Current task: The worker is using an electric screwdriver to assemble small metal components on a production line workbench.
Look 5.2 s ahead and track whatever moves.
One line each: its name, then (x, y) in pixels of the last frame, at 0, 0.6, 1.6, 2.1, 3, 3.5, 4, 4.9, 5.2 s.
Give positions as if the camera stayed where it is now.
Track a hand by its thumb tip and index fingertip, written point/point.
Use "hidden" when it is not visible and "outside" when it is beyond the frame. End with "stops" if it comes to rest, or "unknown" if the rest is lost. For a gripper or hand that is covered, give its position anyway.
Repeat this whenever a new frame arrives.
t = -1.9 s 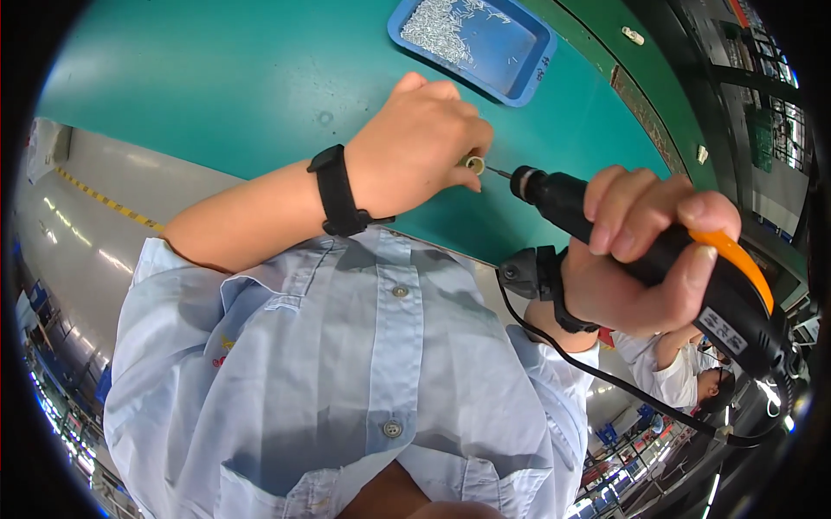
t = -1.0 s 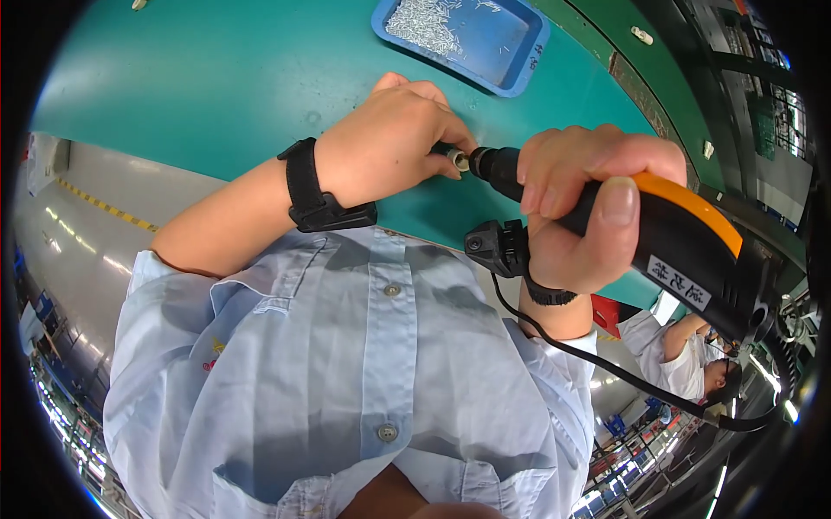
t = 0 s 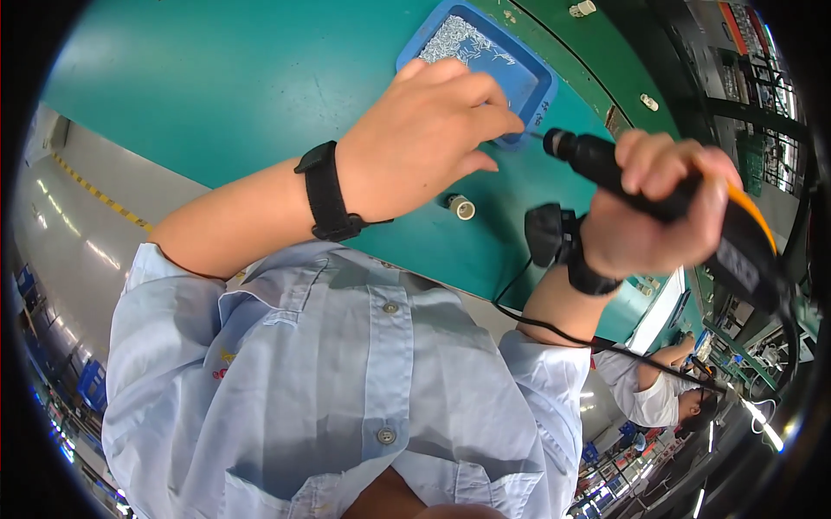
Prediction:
black and orange electric screwdriver: (675, 201) (648, 309) (631, 324) (641, 288) (594, 236) (621, 245) (676, 179) (632, 328) (628, 273)
small cream cylindrical socket: hidden hidden hidden (440, 171) (444, 176) (447, 180) (453, 189) (453, 189) (450, 180)
left hand: (477, 171)/(506, 139) (476, 201)/(469, 187) (466, 187)/(470, 178) (462, 177)/(471, 154) (447, 184)/(447, 166) (449, 186)/(457, 172) (468, 184)/(494, 146) (475, 212)/(477, 190) (455, 193)/(463, 164)
right hand: (721, 197)/(705, 154) (710, 380)/(720, 312) (706, 414)/(724, 347) (714, 332)/(709, 262) (587, 198)/(574, 156) (677, 249)/(652, 190) (707, 155)/(685, 121) (703, 392)/(712, 330) (691, 289)/(676, 228)

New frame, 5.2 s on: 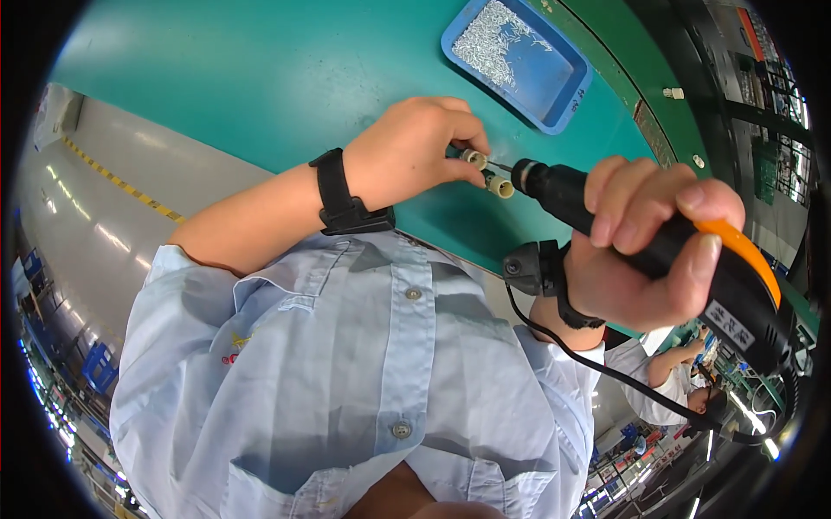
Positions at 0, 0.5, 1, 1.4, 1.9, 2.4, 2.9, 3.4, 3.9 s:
black and orange electric screwdriver: (656, 247) (651, 223) (642, 214) (675, 311) (662, 307) (706, 229) (731, 270) (735, 280) (711, 246)
small cream cylindrical socket: (500, 186) (500, 186) (500, 186) (490, 190) (599, 8) (628, 43) (652, 78) stops
small cream cylindrical socket: (474, 158) (478, 157) (475, 161) (528, 73) outside (605, 16) (632, 42) stops
small cream cylindrical socket: hidden hidden hidden hidden hidden (669, 309) (669, 309) (669, 309) (680, 250)
small cream cylindrical socket: hidden hidden hidden hidden hidden (673, 343) (658, 309) (666, 280) hidden
left hand: (476, 176)/(485, 148) (470, 173)/(483, 151) (475, 175)/(481, 154) (475, 184)/(492, 156) outside (650, 95)/(670, 84) (623, 281)/(632, 276) (636, 269)/(651, 256) (643, 219)/(651, 204)
right hand: (717, 265)/(701, 199) (667, 194)/(644, 145) (634, 175)/(620, 137) (720, 355)/(732, 305) (674, 284)/(673, 267) (687, 251)/(698, 231) (704, 306)/(705, 277) (706, 304)/(707, 283) (682, 296)/(692, 253)

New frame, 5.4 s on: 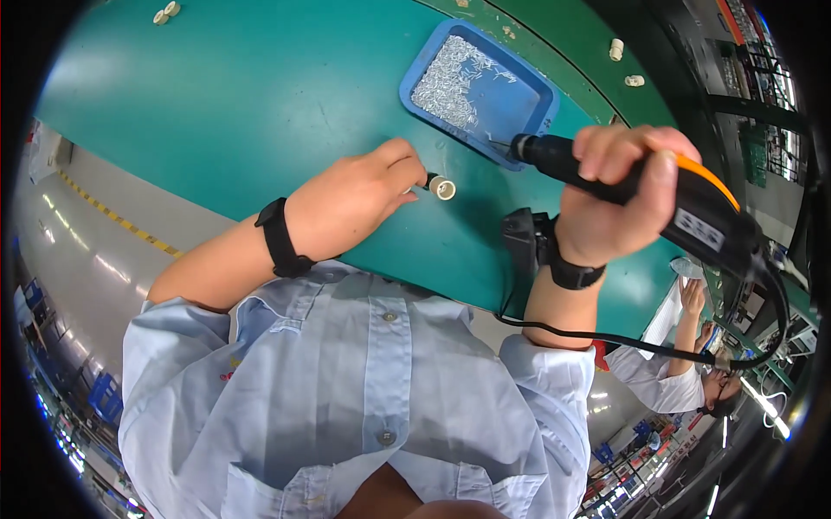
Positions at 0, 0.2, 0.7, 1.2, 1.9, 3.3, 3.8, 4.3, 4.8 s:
black and orange electric screwdriver: (643, 192) (656, 215) (651, 208) (664, 199) (629, 317) (521, 174) (499, 150) (609, 135) (595, 200)
small cream cylindrical socket: (443, 188) (443, 188) (443, 188) (443, 188) hidden (422, 161) (422, 162) (425, 165) hidden
small cream cylindrical socket: hidden (408, 183) (391, 173) stops
left hand: (407, 200)/(418, 179) (413, 195)/(430, 171) (463, 149)/(494, 113) (516, 121)/(515, 111) (468, 206)/(470, 193) (418, 171)/(422, 158) (417, 168)/(420, 162) (417, 175)/(428, 163) (440, 159)/(458, 137)
right hand: (669, 160)/(652, 129) (712, 206)/(697, 160) (720, 207)/(703, 163) (698, 172)/(684, 150) (694, 359)/(693, 307) (540, 147)/(520, 108) (492, 122)/(483, 111) (631, 96)/(608, 69) (690, 220)/(662, 147)

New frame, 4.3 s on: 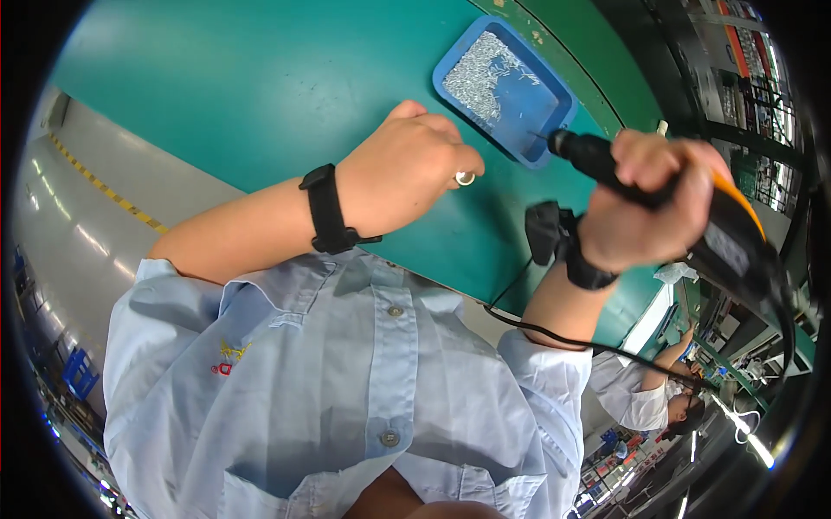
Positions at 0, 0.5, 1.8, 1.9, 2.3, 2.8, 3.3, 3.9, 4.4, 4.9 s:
black and orange electric screwdriver: (675, 208) (662, 278) (628, 247) (628, 242) (621, 225) (611, 225) (606, 221) (677, 264) (679, 209) (702, 235)
left hand: (453, 185)/(467, 175) (488, 177)/(513, 158) (454, 188)/(464, 166) (456, 187)/(464, 166) (459, 191)/(464, 168) (459, 191)/(465, 176) (453, 193)/(466, 177) (464, 199)/(473, 185) (503, 144)/(522, 120) (519, 112)/(518, 109)
right hand: (704, 180)/(690, 146) (728, 312)/(729, 255) (676, 239)/(656, 180) (663, 222)/(641, 170) (636, 198)/(614, 156) (621, 192)/(597, 146) (621, 189)/(592, 146) (728, 270)/(720, 215) (726, 204)/(710, 167) (751, 252)/(744, 207)

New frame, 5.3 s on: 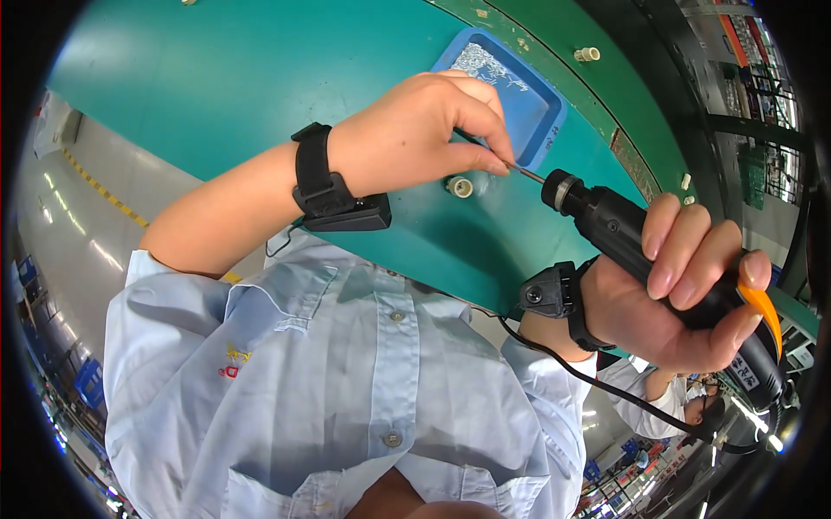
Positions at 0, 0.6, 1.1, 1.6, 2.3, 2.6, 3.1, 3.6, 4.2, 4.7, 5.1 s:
black and orange electric screwdriver: (669, 272) (610, 230) (589, 220) (576, 205) (676, 170) (656, 171) (681, 176) (696, 200) (675, 262) (632, 219) (603, 218)
small cream cylindrical socket: (415, 172) (426, 169) (436, 175) (437, 179) (438, 185) (427, 177) (427, 177) (427, 177) (427, 177) (439, 168) (440, 179)
left hand: (497, 173)/(497, 164) (433, 187)/(441, 159) (438, 185)/(447, 172) (443, 190)/(450, 176) (436, 198)/(455, 179) (444, 189)/(456, 159) (511, 138)/(520, 126) (516, 129)/(509, 105) (485, 177)/(485, 155) (445, 190)/(446, 165) (444, 194)/(447, 170)
right hand: (753, 333)/(757, 270) (700, 250)/(674, 171) (633, 198)/(600, 141) (577, 173)/(557, 143) (712, 153)/(689, 121) (668, 136)/(650, 119) (718, 152)/(693, 119) (748, 189)/(728, 148) (766, 311)/(767, 233) (695, 220)/(657, 147) (609, 180)/(587, 135)

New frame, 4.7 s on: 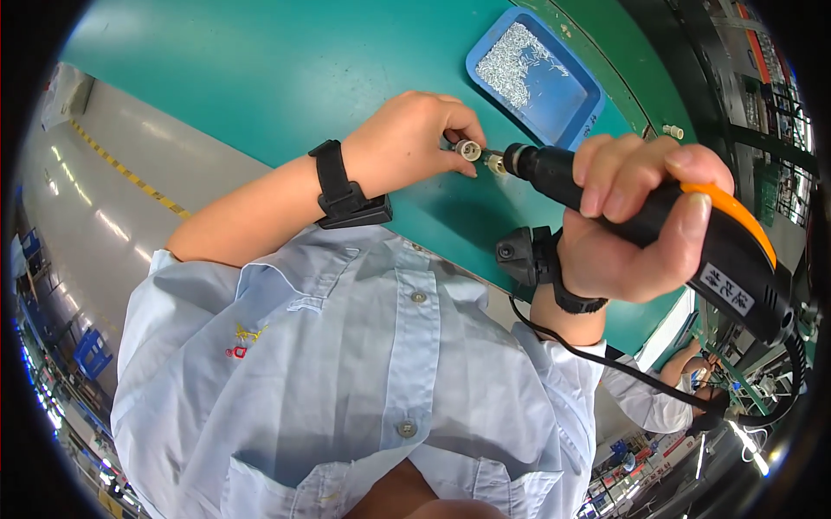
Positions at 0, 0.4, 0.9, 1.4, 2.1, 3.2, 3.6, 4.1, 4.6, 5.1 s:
black and orange electric screwdriver: (656, 221) (631, 216) (630, 164) (741, 302) (755, 288) (769, 288) (766, 284) (768, 242) (756, 217) (698, 153)
small cream cylindrical socket: (469, 151) (469, 161) (468, 151) hidden hidden outside stops
small cream cylindrical socket: hidden hidden hidden outside outside outside outside outside (480, 151) (487, 163)
left hand: (470, 172)/(473, 147) (468, 175)/(474, 153) (469, 163)/(477, 144) (489, 190)/(503, 154) outside (683, 420)/(729, 397) unknown
right hand: (711, 230)/(685, 158) (641, 182)/(623, 138) (605, 117)/(599, 99) (780, 296)/(780, 270) (782, 281)/(777, 274) (787, 267)/(787, 245) (783, 259)/(783, 242) (789, 215)/(785, 206) (777, 189)/(775, 173) (709, 111)/(708, 106)

